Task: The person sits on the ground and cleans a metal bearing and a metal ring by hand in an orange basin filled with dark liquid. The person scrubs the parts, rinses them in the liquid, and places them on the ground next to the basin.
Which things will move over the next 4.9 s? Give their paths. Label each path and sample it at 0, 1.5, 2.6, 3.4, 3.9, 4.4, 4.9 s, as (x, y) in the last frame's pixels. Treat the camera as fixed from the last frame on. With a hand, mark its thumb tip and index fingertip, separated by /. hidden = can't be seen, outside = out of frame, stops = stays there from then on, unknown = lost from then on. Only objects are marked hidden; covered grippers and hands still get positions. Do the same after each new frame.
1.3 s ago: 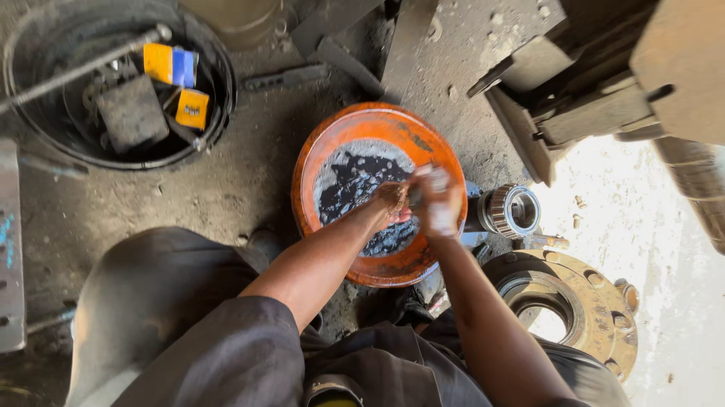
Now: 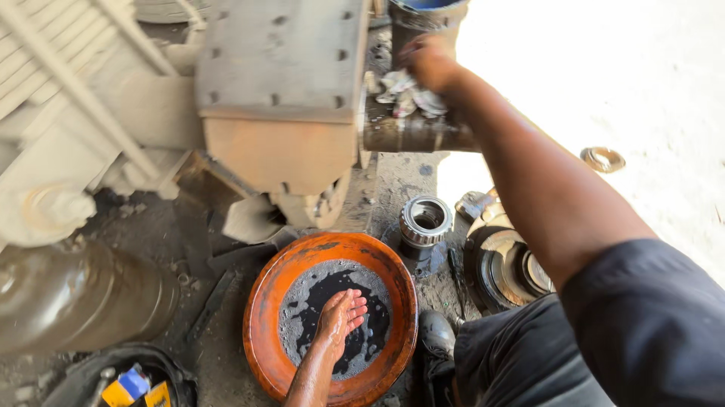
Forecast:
wet grey cloth rag: (406, 94) hidden (451, 176) (444, 105) (492, 149) (494, 105) (506, 128)
left hand: (348, 290)/(358, 293) (376, 288)/(381, 291) (358, 259)/(366, 255) (371, 263)/(380, 263) (367, 264)/(374, 267) (369, 265)/(376, 268) (380, 272)/(386, 277)

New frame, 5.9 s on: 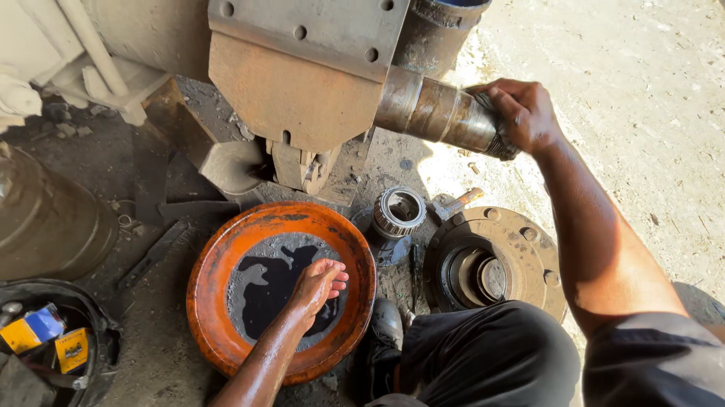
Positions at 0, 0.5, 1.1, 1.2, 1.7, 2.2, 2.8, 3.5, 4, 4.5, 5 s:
wet grey cloth rag: (489, 111) (511, 132) (539, 112) (513, 131) (474, 196) (480, 169) (510, 124) (458, 98) (419, 79) (387, 77) (374, 126)
left hand: (337, 263)/(342, 268) (342, 256)/(343, 260) (347, 259)/(347, 262) (347, 260)/(347, 263) (336, 256)/(336, 260) (334, 258)/(334, 263) (331, 260)/(332, 265) (323, 276)/(327, 280) (321, 270)/(323, 275) (322, 272)/(326, 276) (325, 274)/(327, 279)
right hand: (495, 92)/(480, 98) (500, 137)/(489, 135) (534, 98)/(545, 102) (507, 120)/(518, 125) (482, 183)/(483, 179) (496, 140)/(473, 135) (552, 106)/(505, 103) (352, 158)/(342, 129) (427, 83)/(436, 45) (399, 54)/(402, 49) (379, 156)/(372, 122)

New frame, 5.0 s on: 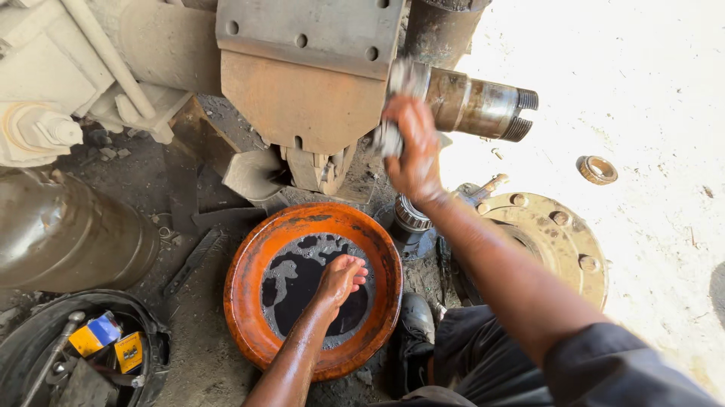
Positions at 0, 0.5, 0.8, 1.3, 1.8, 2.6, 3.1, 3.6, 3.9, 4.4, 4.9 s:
wet grey cloth rag: (393, 113) (413, 78) (421, 65) (386, 160) (486, 51) (377, 172) (455, 43) (394, 190) (360, 254) (363, 281) (383, 293)
left hand: (360, 261)/(363, 266) (364, 272)/(369, 277) (366, 273)/(373, 278) (368, 268)/(375, 273) (351, 248)/(359, 252) (366, 254)/(374, 257) (368, 241)/(374, 246) (361, 244)/(366, 247) (348, 256)/(352, 255) (350, 292)/(351, 301) (369, 302)/(370, 308)
right hand: (402, 143)/(390, 110) (422, 105)/(417, 101) (428, 77)/(420, 78) (392, 144)/(384, 149) (502, 20)/(472, 12) (380, 168)/(373, 158) (463, 34)/(469, 24) (399, 185)/(389, 188) (354, 247)/(358, 238) (380, 293)/(376, 271) (381, 273)/(382, 281)

